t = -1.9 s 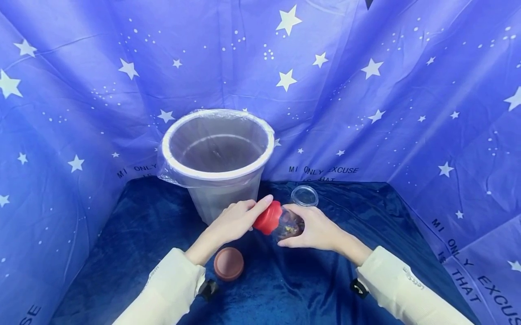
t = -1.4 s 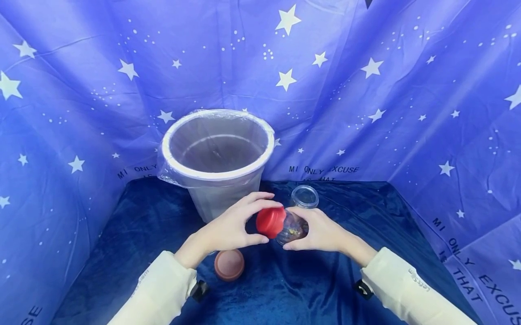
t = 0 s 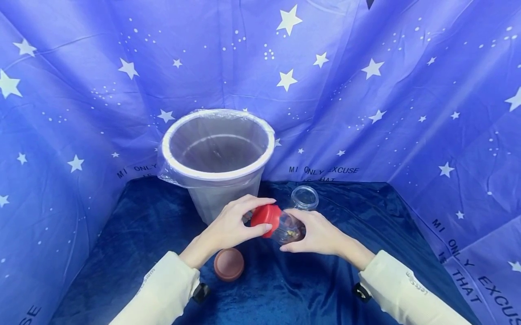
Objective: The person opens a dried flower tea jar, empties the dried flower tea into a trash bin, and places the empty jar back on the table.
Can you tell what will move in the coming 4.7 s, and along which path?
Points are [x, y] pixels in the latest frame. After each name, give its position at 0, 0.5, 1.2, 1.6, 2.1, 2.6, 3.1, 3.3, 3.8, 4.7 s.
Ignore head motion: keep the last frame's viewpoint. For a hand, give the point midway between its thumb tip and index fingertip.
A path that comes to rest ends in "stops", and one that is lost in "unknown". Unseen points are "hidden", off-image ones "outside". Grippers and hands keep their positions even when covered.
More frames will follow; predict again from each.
clear plastic tea jar: [289, 227] [290, 228] [292, 222] [292, 218] [293, 217] [293, 217] [292, 219] stops
red jar lid: [265, 219] [264, 218] [257, 217] [252, 218] [247, 222] [243, 227] [241, 234] [239, 236] [238, 237] [244, 239]
left hand: [279, 216] [277, 214] [271, 214] [266, 215] [260, 219] [256, 227] [254, 235] [252, 236] [251, 239] [257, 242]
right hand: [287, 232] [289, 231] [294, 227] stops

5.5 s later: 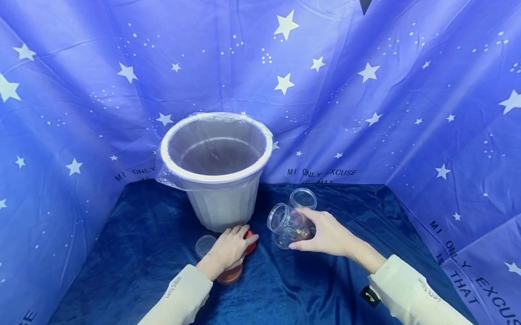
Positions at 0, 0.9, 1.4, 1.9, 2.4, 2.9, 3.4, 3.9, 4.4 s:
clear plastic tea jar: [291, 224] [292, 224] [291, 224] [292, 222] [294, 220] [296, 215] [299, 206] [301, 195] [301, 183]
left hand: [259, 245] [260, 249] [259, 247] [256, 244] [252, 237] [240, 235] [220, 229] [198, 217] [178, 192]
right hand: [298, 229] [297, 229] [297, 230] [298, 228] [299, 226] [302, 222] [305, 214] [307, 202] [306, 190]

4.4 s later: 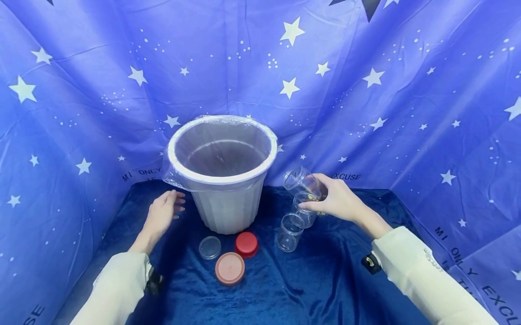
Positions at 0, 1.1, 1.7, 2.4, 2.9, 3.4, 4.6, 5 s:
clear plastic tea jar: [305, 186] [303, 166] [298, 160] [295, 156] [293, 146] [291, 137] [284, 137] [282, 136]
left hand: [184, 193] [159, 140] [176, 137] [177, 144] [177, 147] stops
right hand: [310, 193] [308, 173] [303, 167] [298, 162] [301, 151] [300, 138] [293, 135] [292, 134]

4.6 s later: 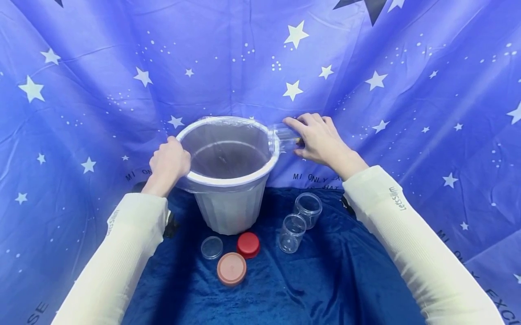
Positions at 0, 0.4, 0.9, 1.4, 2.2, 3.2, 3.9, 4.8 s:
clear plastic tea jar: [287, 138] [285, 138] [283, 136] [281, 138] [286, 137] [283, 136] [279, 137] [274, 139]

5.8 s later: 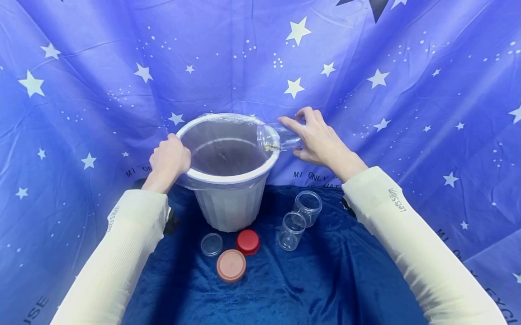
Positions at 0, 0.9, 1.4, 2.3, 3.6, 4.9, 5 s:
clear plastic tea jar: [278, 135] [276, 134] [274, 135] [268, 137] [270, 139] [279, 133] [281, 131]
right hand: [293, 135] [292, 132] [289, 130] [287, 126] [283, 130] [293, 135] [294, 135]

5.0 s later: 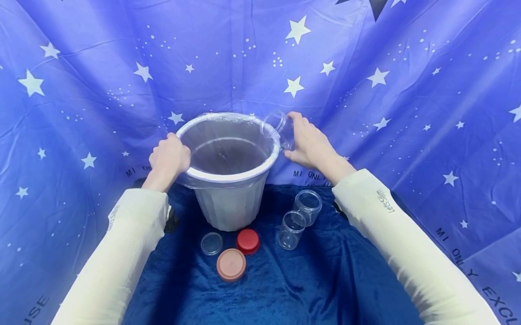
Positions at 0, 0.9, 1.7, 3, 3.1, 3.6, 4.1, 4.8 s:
clear plastic tea jar: [281, 130] [305, 124] [323, 130] [341, 162] [342, 165] [344, 178] [341, 194] [335, 205]
right hand: [294, 134] [314, 127] [331, 133] [349, 163] [350, 165] [352, 178] [350, 196] [344, 206]

